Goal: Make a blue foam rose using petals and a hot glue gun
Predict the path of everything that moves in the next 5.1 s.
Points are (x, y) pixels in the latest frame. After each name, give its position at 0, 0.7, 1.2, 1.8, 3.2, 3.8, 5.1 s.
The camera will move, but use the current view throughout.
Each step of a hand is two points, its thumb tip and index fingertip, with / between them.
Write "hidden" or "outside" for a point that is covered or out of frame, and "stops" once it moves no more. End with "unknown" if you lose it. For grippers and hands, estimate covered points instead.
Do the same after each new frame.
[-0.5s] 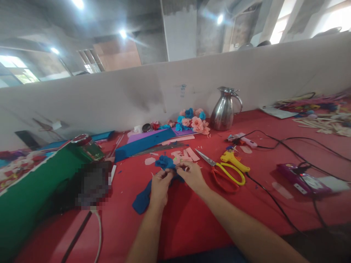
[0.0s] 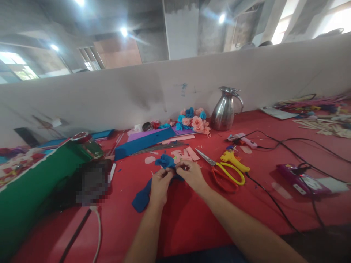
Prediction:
scissors with yellow and red handles: (220, 168) (220, 168) (220, 168) (220, 168) (191, 212) (191, 211) (193, 208)
left hand: (175, 171)/(174, 173) (169, 171)/(164, 179) (170, 167)/(166, 178) (169, 167)/(163, 173) (162, 165)/(160, 172) (162, 166)/(159, 173) (165, 165)/(163, 172)
right hand: (177, 169)/(175, 170) (179, 162)/(177, 164) (177, 166)/(173, 167) (188, 173)/(180, 171) (204, 220)/(196, 223) (203, 220)/(196, 226) (202, 215)/(198, 227)

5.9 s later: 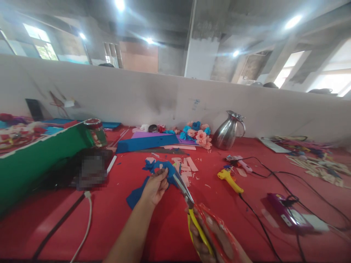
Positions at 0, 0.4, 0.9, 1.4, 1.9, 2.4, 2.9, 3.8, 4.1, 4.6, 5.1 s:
blue foam rose: (166, 170) (166, 171) (167, 170) (168, 171) (168, 172) (172, 174) (174, 174) stops
scissors with yellow and red handles: (193, 210) (195, 204) (196, 203) (214, 192) (219, 189) stops
yellow hot glue gun: (229, 179) (229, 179) (229, 179) (229, 179) (229, 179) (229, 179) (229, 179) (229, 179) (229, 179) (227, 174) (208, 198)
left hand: (170, 169)/(165, 175) (176, 173)/(170, 175) (175, 172)/(170, 174) (174, 172)/(169, 175) (176, 174)/(172, 175) (178, 174)/(171, 175) (168, 171)/(162, 169) (166, 171)/(162, 170) (177, 175)/(173, 170) (185, 185)/(182, 184) (182, 185)/(182, 187)
right hand: (205, 218)/(191, 221) (207, 211)/(195, 230) (211, 207)/(196, 225) (211, 201)/(208, 192) (188, 177)/(184, 175) (179, 173)/(180, 174) (185, 167)/(185, 170) (186, 167)/(185, 169) (180, 170)/(178, 172) (233, 183)/(232, 177) (207, 206)/(199, 200)

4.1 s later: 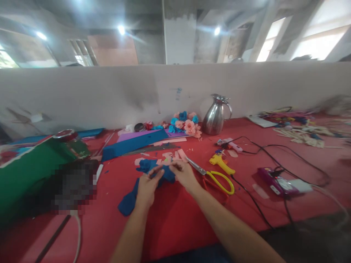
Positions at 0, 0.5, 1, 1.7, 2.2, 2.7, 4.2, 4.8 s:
blue foam rose: (163, 172) (163, 172) (165, 172) (166, 173) (167, 173) (165, 171) (165, 166) (168, 163)
yellow hot glue gun: (220, 163) (218, 159) (197, 189) (194, 188) (196, 186) (203, 190) (222, 166) (222, 166)
left hand: (165, 172)/(161, 168) (174, 181)/(172, 180) (173, 181)/(174, 182) (172, 188)/(174, 183) (173, 188)/(171, 185) (172, 186)/(171, 183) (160, 167)/(157, 167) (166, 169)/(164, 168)
right hand: (168, 167)/(166, 169) (224, 167)/(223, 161) (195, 198)/(189, 193) (190, 195)/(205, 205) (192, 192)/(202, 205) (202, 194)/(204, 191) (171, 159)/(170, 163) (172, 158)/(173, 162)

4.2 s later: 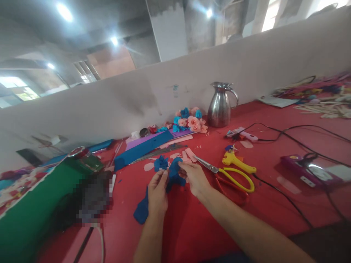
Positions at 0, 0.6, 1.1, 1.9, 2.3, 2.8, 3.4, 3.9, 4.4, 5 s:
left hand: (167, 172)/(166, 172) (174, 173)/(173, 172) (172, 174)/(173, 173) (170, 177)/(173, 175) (170, 178)/(173, 176) (170, 182)/(174, 176) (172, 183)/(174, 178) (173, 179)/(173, 174) (175, 178)/(174, 174) (168, 176)/(170, 175)
right hand: (178, 162)/(178, 167) (178, 161)/(180, 165) (179, 162)/(179, 168) (174, 171)/(174, 170) (172, 173)/(172, 170) (170, 178)/(170, 176) (171, 180)/(169, 180) (176, 172)/(170, 171) (183, 161)/(180, 163) (173, 174)/(175, 175)

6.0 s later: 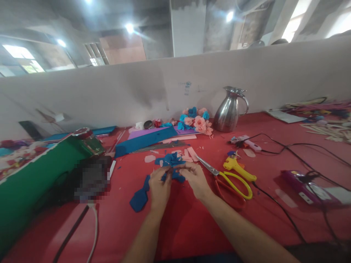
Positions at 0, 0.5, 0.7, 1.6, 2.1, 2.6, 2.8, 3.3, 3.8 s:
blue foam rose: (173, 162) (176, 162) (177, 162) (175, 169) (171, 167) (176, 170) stops
left hand: (170, 170)/(173, 169) (173, 171)/(176, 171) (173, 171)/(177, 171) (177, 175)/(175, 181) (175, 173)/(176, 174) (177, 176)/(177, 175) (174, 172)/(175, 172) (169, 171)/(169, 179) (170, 173)/(170, 177)
right hand: (178, 170)/(174, 169) (175, 168)/(175, 168) (176, 166)/(176, 166) (173, 173)/(170, 174) (172, 172)/(169, 170) (173, 172)/(172, 176) (175, 170)/(174, 177) (178, 172)/(171, 173) (179, 172)/(175, 173)

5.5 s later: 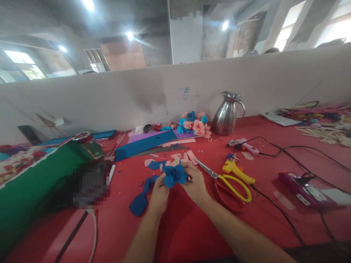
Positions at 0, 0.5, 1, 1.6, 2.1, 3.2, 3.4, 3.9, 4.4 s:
blue foam rose: (175, 175) (174, 174) (173, 175) (173, 173) (170, 171) (170, 171) (169, 172) (171, 169) (171, 172)
left hand: (177, 176)/(175, 182) (176, 178)/(174, 182) (176, 176)/(175, 179) (178, 178)/(175, 173) (177, 177)/(175, 176) (177, 177)/(176, 175) (175, 177)/(174, 178) (175, 175)/(176, 172) (172, 176)/(171, 183)

